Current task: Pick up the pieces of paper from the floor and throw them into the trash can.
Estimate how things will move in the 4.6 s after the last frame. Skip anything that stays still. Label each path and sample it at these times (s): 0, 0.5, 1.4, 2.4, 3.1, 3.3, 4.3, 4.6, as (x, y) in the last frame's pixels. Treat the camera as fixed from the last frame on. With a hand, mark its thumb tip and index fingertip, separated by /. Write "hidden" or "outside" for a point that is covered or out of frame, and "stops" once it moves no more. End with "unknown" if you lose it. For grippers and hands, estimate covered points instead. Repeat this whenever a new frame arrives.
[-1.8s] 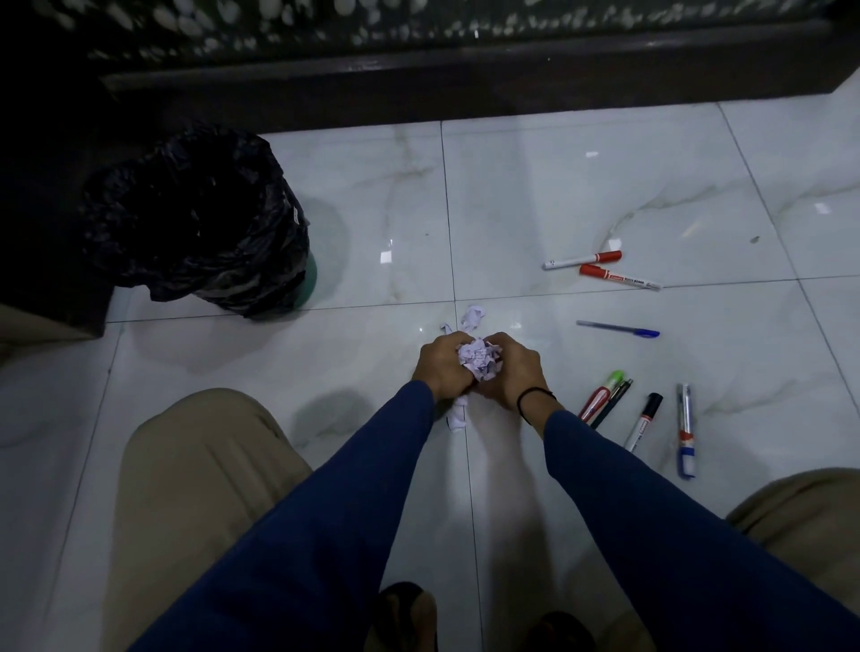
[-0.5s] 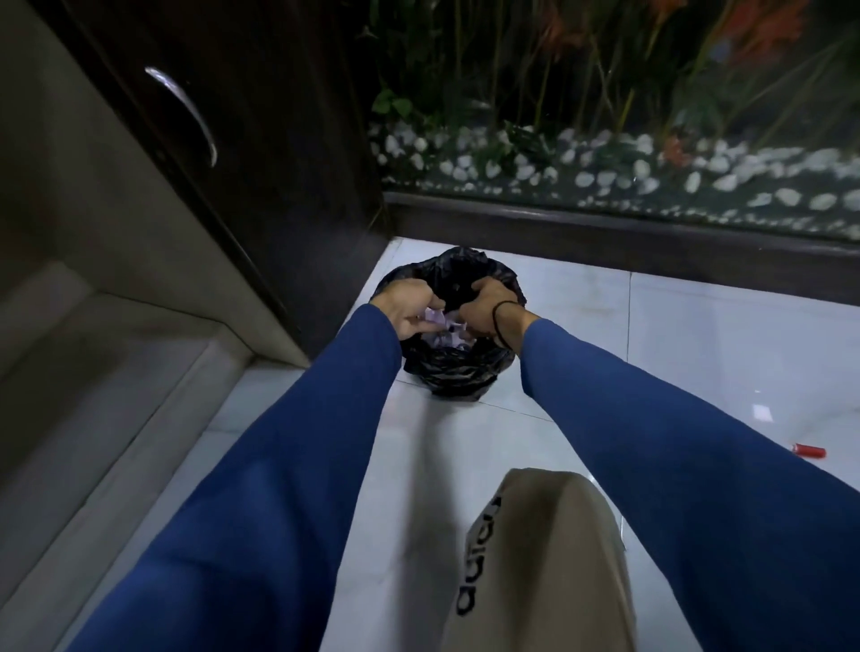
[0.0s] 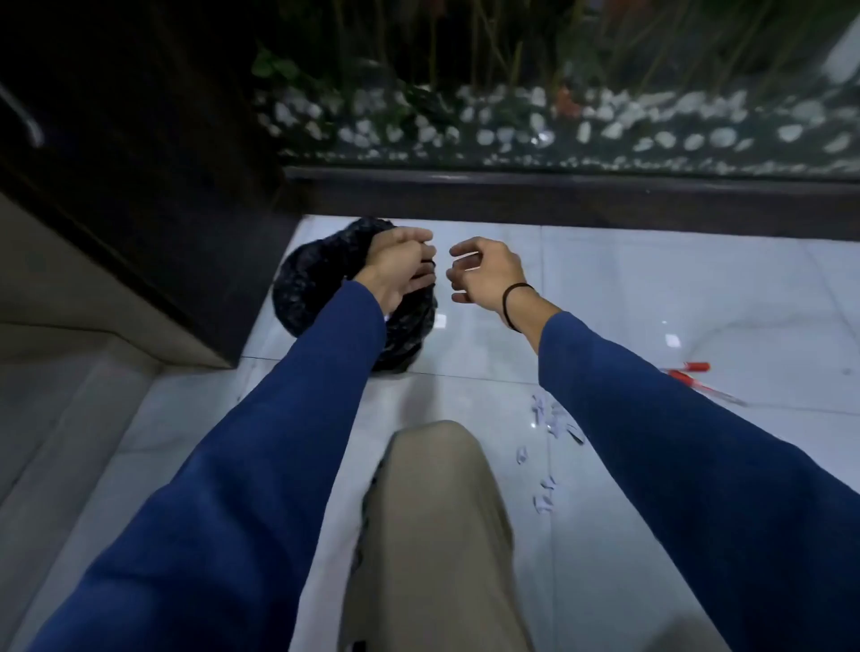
small bunch of white paper scraps: (551, 422) (551, 422) (551, 422) (561, 476) (558, 446) (555, 399) (369, 313) (369, 313)
left hand: (425, 256)/(433, 242) (519, 387)/(523, 372) (500, 440)/(519, 416) (548, 516)/(549, 456) (542, 454)/(552, 450) (546, 409)/(550, 395) (354, 276)/(363, 263) (464, 267)/(477, 252)
right hand: (452, 276)/(452, 261) (605, 419)/(604, 400) (581, 460)/(567, 420) (538, 517)/(554, 458) (554, 455)/(560, 458) (559, 413)/(557, 404) (395, 286)/(386, 265) (485, 303)/(486, 283)

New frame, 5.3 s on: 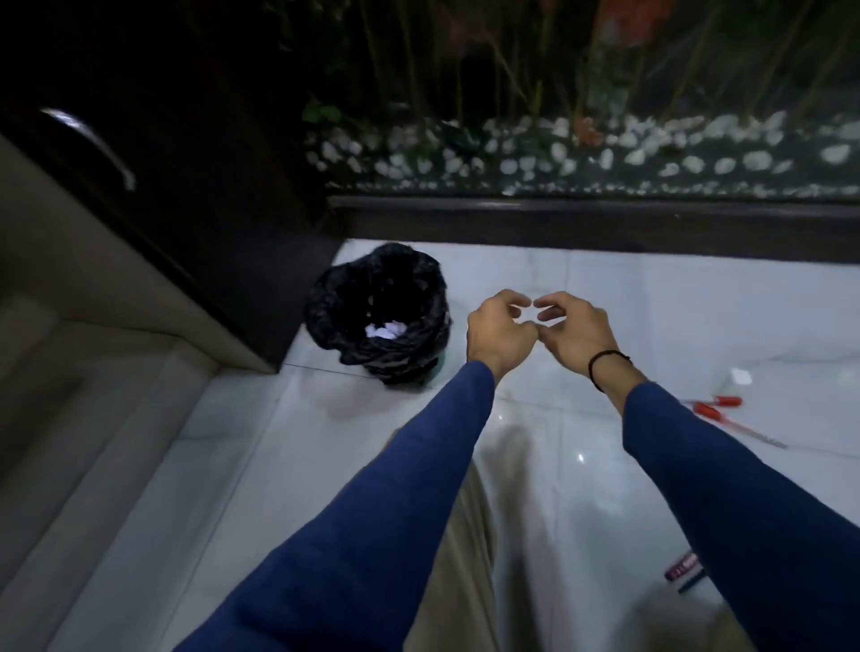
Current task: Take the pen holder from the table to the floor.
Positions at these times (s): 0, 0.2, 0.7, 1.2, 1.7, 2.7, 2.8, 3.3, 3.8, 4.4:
white pen holder: hidden hidden outside outside outside outside outside outside outside (831, 288)
left hand: (526, 326)/(530, 304) (403, 231)/(403, 205) unknown
right hand: (536, 328)/(536, 307) (412, 237)/(409, 211) unknown

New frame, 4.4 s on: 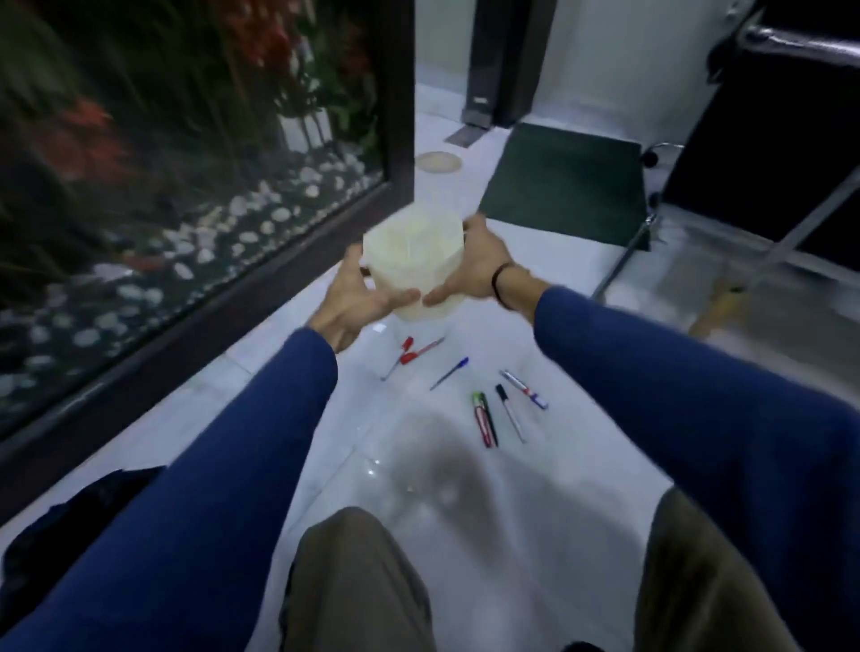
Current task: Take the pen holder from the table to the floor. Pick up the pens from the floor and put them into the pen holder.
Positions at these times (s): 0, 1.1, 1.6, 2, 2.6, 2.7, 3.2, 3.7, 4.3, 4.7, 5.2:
white pen holder: (415, 259) (430, 417) stops
red marker with green cap: (481, 419) (481, 419) (481, 419) (486, 406) (421, 394) (415, 398) (433, 415) (450, 430) stops
white marker with black cap: (511, 413) (511, 413) (506, 397) (501, 412) (466, 377) (458, 379) (455, 416) stops
thin black pen: (490, 419) (490, 419) (490, 419) (490, 419) hidden hidden hidden (492, 406) (499, 417) (505, 385) (417, 364)
silver marker with blue cap: (524, 389) (524, 389) (524, 389) (524, 389) (524, 389) (524, 389) (524, 389) (524, 386) (521, 410) (538, 378) (452, 369)
left hand: (422, 293)/(377, 247) (421, 417)/(396, 401) (489, 420)/(482, 412) (497, 436)/(485, 426) (447, 398)/(432, 392) (444, 402)/(426, 397) (456, 408)/(436, 394) (498, 431)/(492, 425) (493, 440)/(490, 438) (522, 408)/(520, 404) (429, 377)/(430, 371)
right hand: (419, 297)/(459, 235) (466, 429)/(470, 394) (507, 411)/(513, 399) (512, 431)/(514, 420) (465, 399)/(463, 388) (457, 398)/(456, 385) (466, 412)/(465, 392) (534, 399)/(545, 384) (534, 425)/(538, 428) (552, 374)/(552, 367) (463, 354)/(459, 347)

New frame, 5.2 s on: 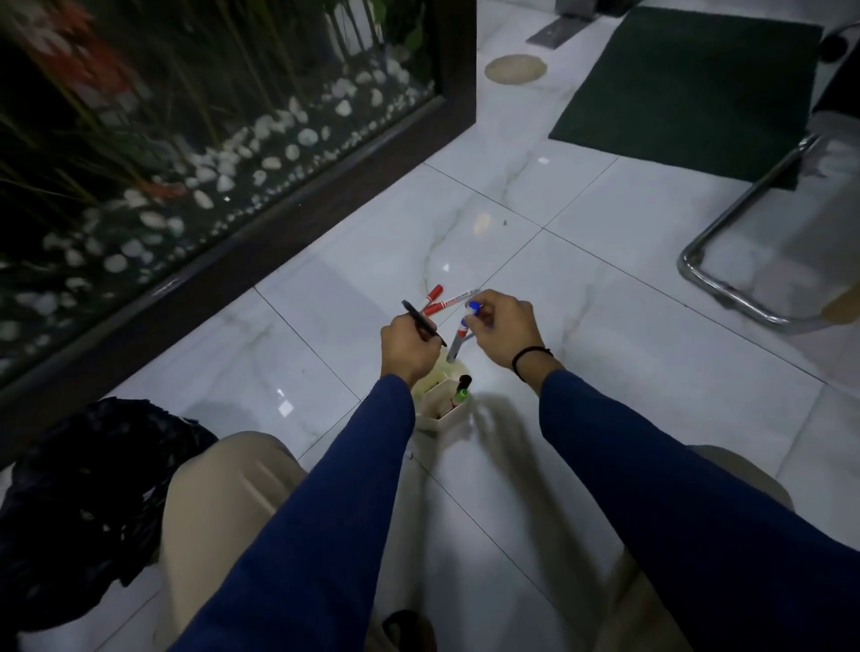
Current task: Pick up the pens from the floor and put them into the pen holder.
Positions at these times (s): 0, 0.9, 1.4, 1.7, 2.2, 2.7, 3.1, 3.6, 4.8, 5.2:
thin black pen: (423, 323) (443, 359) stops
silver marker with blue cap: (462, 332) (451, 356) stops
white marker with red cap: (430, 297) (430, 297) (430, 297) (425, 299) (392, 273) (389, 322) (419, 346) stops
white marker with red cap: (450, 302) (450, 302) (450, 302) (447, 316) (427, 276) (409, 314) (428, 338) stops
blue ballpoint pen: (473, 332) (473, 332) (473, 332) (473, 332) (473, 332) (473, 332) (473, 332) (496, 315) (405, 316) (377, 363)
left hand: (430, 339)/(434, 332) (393, 323)/(399, 317) (393, 296)/(395, 291) (417, 318)/(406, 311) (410, 299)/(403, 293) (403, 354)/(401, 341) (411, 318)/(411, 308) (484, 325)/(488, 322) (402, 318)/(407, 312) (374, 356)/(370, 363)
right hand: (471, 317)/(470, 309) (464, 319)/(470, 317) (456, 307)/(448, 282) (458, 316)/(452, 306) (423, 276)/(427, 265) (407, 319)/(406, 310) (454, 311)/(433, 301) (524, 343)/(516, 326) (473, 343)/(468, 325) (470, 357)/(458, 337)

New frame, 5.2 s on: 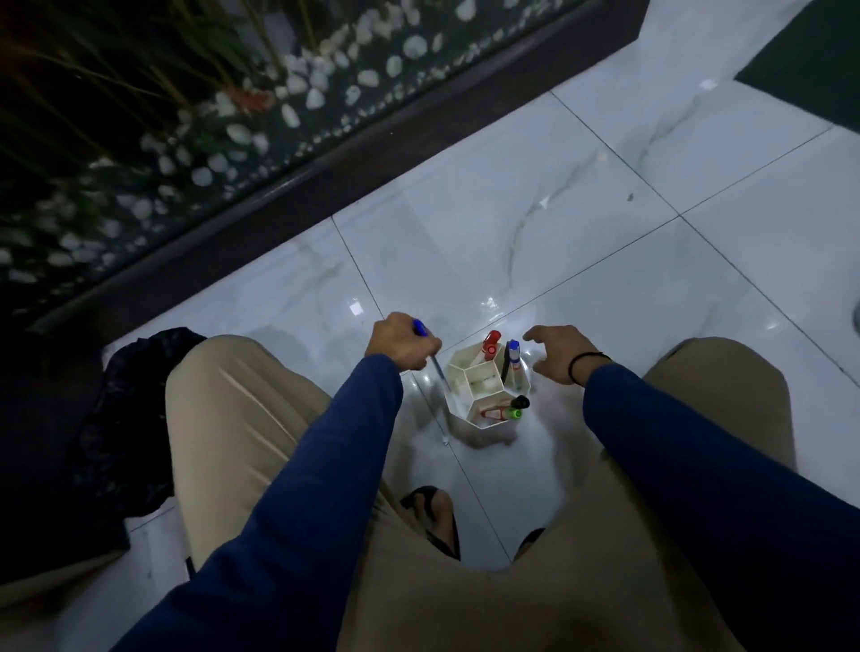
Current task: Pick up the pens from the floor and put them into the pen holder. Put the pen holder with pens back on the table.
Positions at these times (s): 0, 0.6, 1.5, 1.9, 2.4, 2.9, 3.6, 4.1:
white pen holder: (485, 384) (484, 386) outside hidden hidden hidden hidden hidden
left hand: (430, 348)/(424, 351) (429, 428)/(442, 369) (77, 59)/outside unknown
right hand: (536, 366)/(529, 337) (520, 423)/(509, 368) outside unknown

